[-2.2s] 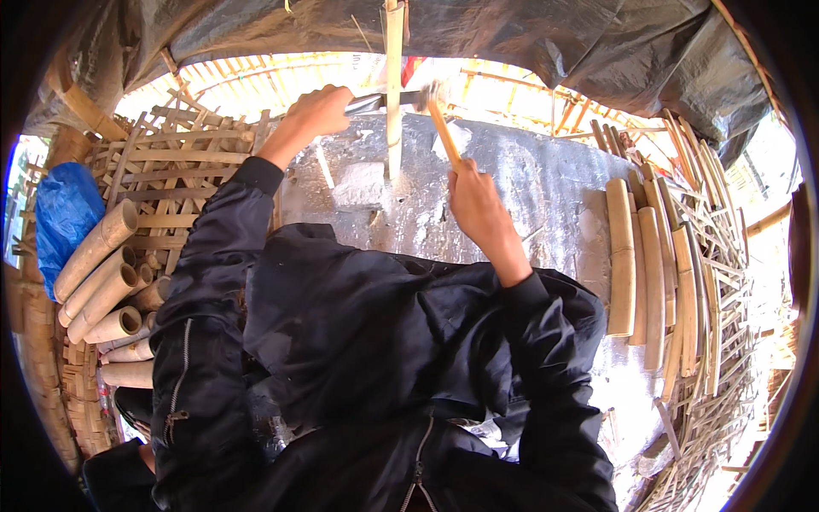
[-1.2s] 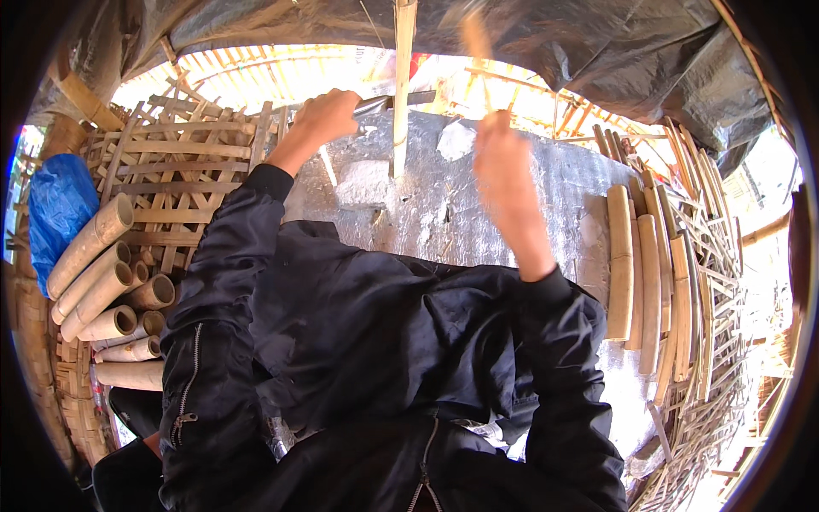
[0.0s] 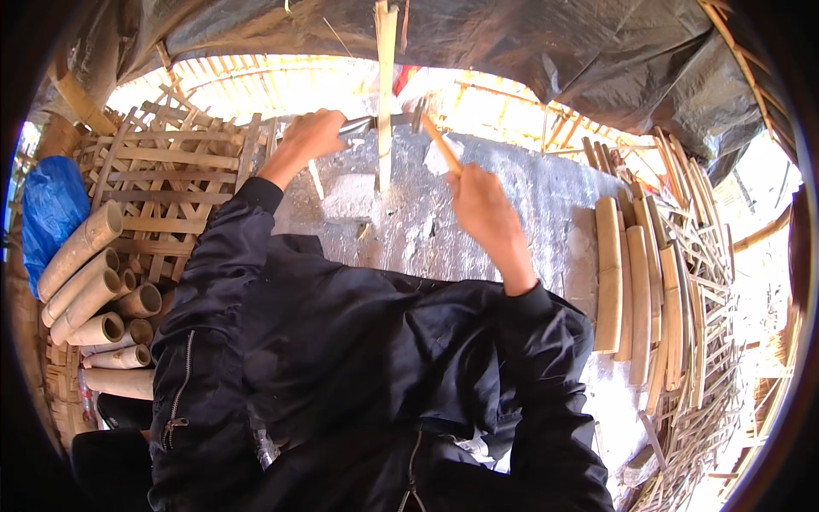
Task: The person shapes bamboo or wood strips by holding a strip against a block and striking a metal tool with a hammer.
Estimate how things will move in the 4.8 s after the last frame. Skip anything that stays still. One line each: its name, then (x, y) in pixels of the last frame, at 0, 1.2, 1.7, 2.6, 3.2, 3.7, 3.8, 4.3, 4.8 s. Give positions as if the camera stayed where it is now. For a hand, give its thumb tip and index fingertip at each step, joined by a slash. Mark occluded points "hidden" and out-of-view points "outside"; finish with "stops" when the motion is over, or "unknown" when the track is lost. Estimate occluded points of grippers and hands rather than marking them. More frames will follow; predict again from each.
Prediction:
hammer with wooden handle: (442, 146) (476, 106) (480, 167) (495, 217) (498, 223) (480, 220) (478, 225) (463, 238) (438, 224)
metal blade tool: (358, 125) (340, 131) (346, 138) (368, 182) (407, 185) (365, 189) (363, 191) (349, 183) (354, 193)
split bamboo strip: (385, 96) (361, 100) (367, 107) (395, 145) (470, 154) (406, 142) (403, 142) (379, 143) (391, 145)
left hand: (335, 137)/(336, 126) (323, 143)/(326, 136) (326, 155)/(334, 146) (343, 198)/(347, 187) (384, 197)/(382, 190) (341, 206)/(339, 200) (338, 207)/(335, 202) (319, 198)/(319, 189) (326, 203)/(326, 192)
right hand: (454, 166)/(469, 170) (466, 155)/(476, 166) (486, 209)/(495, 220) (489, 242)/(489, 254) (497, 262)/(500, 280) (478, 263)/(481, 281) (476, 265)/(479, 283) (467, 282)/(475, 297) (449, 256)/(461, 261)

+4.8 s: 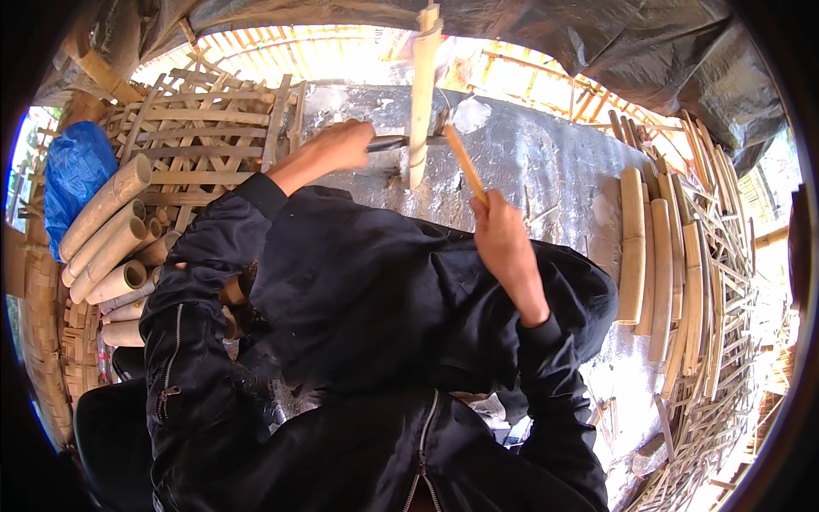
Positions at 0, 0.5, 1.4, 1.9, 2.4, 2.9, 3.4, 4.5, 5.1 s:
hammer with wooden handle: (467, 166) (463, 182) (502, 118) (513, 115) (543, 133) (536, 124) (525, 130) (519, 176) (506, 173)
metal blade tool: (385, 142) (378, 136) (384, 138) (389, 137) (398, 146) (389, 152) (388, 166) (350, 169) (376, 123)
split bamboo strip: (422, 97) (400, 97) (410, 99) (422, 98) (438, 103) (417, 107) (409, 124) (345, 133) (392, 88)
left hand: (358, 150)/(357, 141) (350, 148)/(351, 140) (353, 149)/(355, 141) (362, 146)/(362, 139) (371, 160)/(370, 153) (366, 162)/(366, 157) (365, 175)/(366, 167) (336, 182)/(334, 177) (346, 128)/(355, 119)
right hand: (477, 198)/(489, 204) (477, 211)/(491, 217) (487, 170)/(497, 180) (488, 173)/(499, 183) (510, 180)/(519, 189) (509, 173)/(516, 182) (500, 182)/(508, 192) (506, 199)/(502, 213) (496, 195)/(493, 211)

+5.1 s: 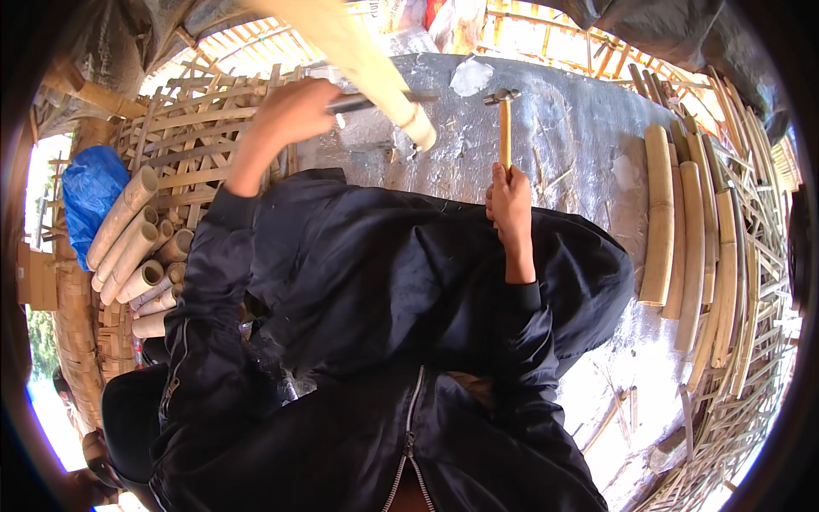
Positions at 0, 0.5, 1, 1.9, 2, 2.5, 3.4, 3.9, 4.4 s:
hammer with wooden handle: (505, 138) (513, 139) (510, 144) (516, 144) (512, 142) (521, 136) (543, 82) (583, 123) (527, 137)
metal blade tool: (353, 102) (353, 99) (341, 110) (402, 122) (399, 118) (332, 77) (401, 65) (386, 108) (366, 47)
split bamboo strip: (365, 64) (360, 64) (318, 84) (373, 89) (372, 88) (315, 54) (447, 30) (455, 92) (399, 22)
grey stone block: (366, 129) (366, 129) (366, 129) (435, 138) (433, 138) stops
left hand: (322, 113)/(332, 102) (332, 114)/(329, 106) (355, 117)/(355, 110) (413, 134)/(412, 127) (412, 133)/(412, 125) (312, 91)/(319, 72) (373, 70)/(375, 65) (358, 110)/(362, 104) (343, 68)/(349, 63)
right hand: (496, 164)/(494, 181) (502, 163)/(503, 178) (501, 170)/(500, 184) (505, 171)/(508, 183) (501, 171)/(506, 184) (506, 166)/(509, 179) (539, 144)/(538, 174) (574, 169)/(571, 193) (526, 181)/(520, 209)

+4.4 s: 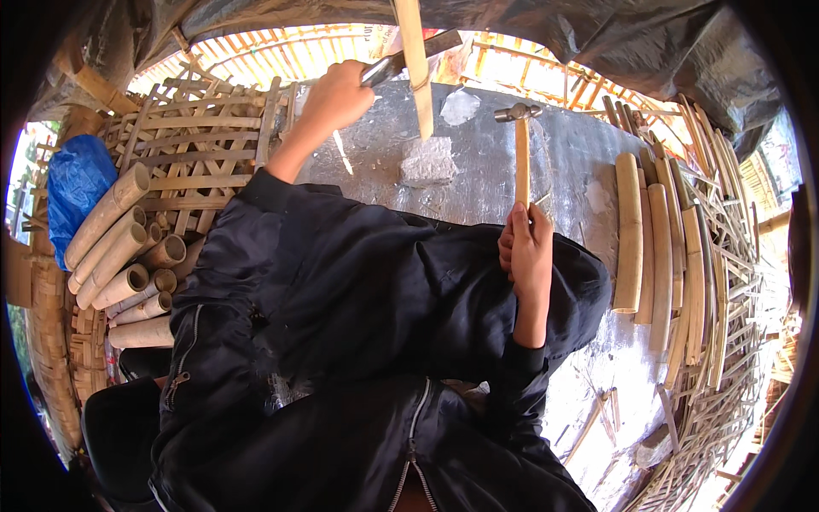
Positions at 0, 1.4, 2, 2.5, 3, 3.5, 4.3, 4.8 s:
hammer with wooden handle: (522, 164) (514, 200) (500, 185) (509, 104) (492, 133) (502, 115) (478, 129) (516, 88)
metal blade tool: (381, 70) (417, 116) (354, 115) (395, 101) (414, 98) (400, 98) (395, 97) (407, 99)
split bamboo strip: (415, 51) (461, 82) (354, 72) (438, 63) (462, 68) (440, 69) (431, 70) (448, 74)
left hand: (359, 88)/(363, 84) (402, 132)/(405, 124) (338, 131)/(338, 126) (374, 113)/(373, 106) (389, 108)/(388, 102) (377, 108)/(375, 103) (371, 105)/(372, 98) (383, 107)/(382, 100)
right hand: (520, 201)/(514, 225) (512, 235)/(505, 254) (497, 220)/(494, 243) (510, 155)/(518, 179) (498, 172)/(510, 183) (513, 154)/(529, 158) (495, 160)/(508, 172) (518, 130)/(530, 149)

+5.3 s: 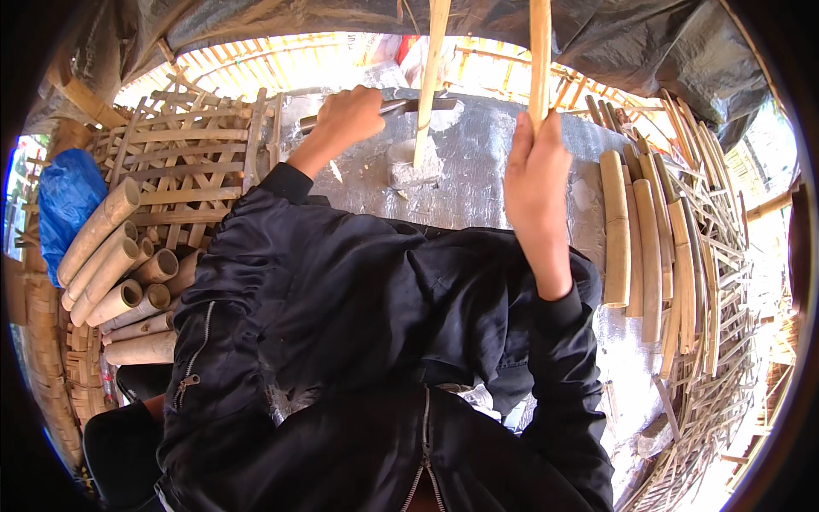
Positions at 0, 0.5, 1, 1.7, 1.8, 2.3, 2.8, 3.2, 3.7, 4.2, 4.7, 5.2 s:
hammer with wooden handle: (540, 64) (488, 137) (486, 141) (508, 100) (477, 141) (477, 153) (495, 138) (480, 164) (504, 185) (490, 180) (497, 152) (481, 150)
metal blade tool: (393, 106) (409, 109) (395, 106) (396, 106) (398, 113) (387, 107) (390, 109) (384, 111) (370, 100) (401, 96) (423, 122) (401, 120)
split bamboo strip: (431, 74) (457, 66) (436, 64) (431, 85) (438, 80) (413, 74) (416, 78) (399, 73) (395, 76) (432, 84) (505, 101) (458, 77)
left hand: (369, 116)/(369, 110) (385, 114)/(385, 107) (371, 114)/(370, 109) (371, 113)/(370, 105) (371, 119)/(371, 110) (364, 110)/(363, 106) (369, 114)/(367, 107) (361, 116)/(360, 109) (346, 103)/(346, 98) (375, 95)/(377, 87) (403, 119)/(403, 115) (378, 126)/(378, 120)
right hand: (510, 127)/(522, 147) (494, 175)/(504, 184) (490, 176)/(501, 183) (489, 153)/(501, 161) (485, 178)/(499, 183) (490, 179)/(503, 185) (500, 174)/(512, 188) (490, 195)/(500, 201) (496, 207)/(495, 224) (482, 203)/(478, 217) (489, 180)/(491, 200) (473, 185)/(478, 201)

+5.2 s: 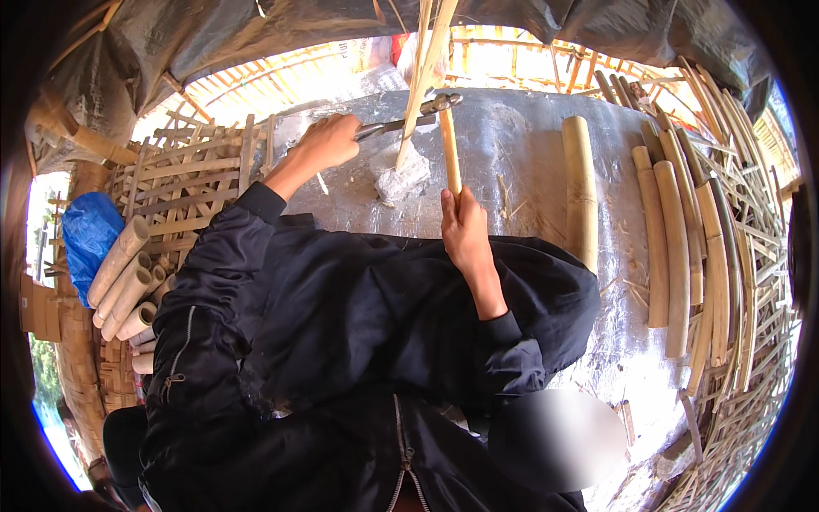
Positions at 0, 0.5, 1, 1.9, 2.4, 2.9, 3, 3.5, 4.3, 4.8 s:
hammer with wooden handle: (450, 151) (433, 161) (417, 139) (416, 113) (436, 107) (473, 101) (444, 144) (456, 166) (412, 211) (429, 167)
metal blade tool: (370, 131) (358, 129) (355, 134) (347, 134) (348, 134) (367, 134) (370, 133) (377, 129) (362, 138) (366, 147)
split bamboo strip: (424, 74) (391, 71) (368, 74) (355, 73) (350, 85) (395, 82) (400, 74) (407, 71) (388, 72) (458, 71)
left hand: (345, 142)/(348, 134) (332, 142)/(333, 137) (331, 148)/(332, 144) (327, 149)/(328, 140) (331, 146)/(331, 143) (341, 139)/(342, 134) (343, 137)/(345, 133) (351, 135)/(351, 131) (335, 146)/(345, 133) (362, 161)/(339, 153)
right hand: (445, 192)/(454, 209) (438, 201)/(452, 211) (432, 181)/(451, 185) (423, 151)/(443, 159) (435, 157)/(455, 166) (458, 157)/(474, 169) (439, 194)/(452, 203) (450, 211)/(461, 214) (414, 255)/(428, 260) (442, 204)/(456, 207)

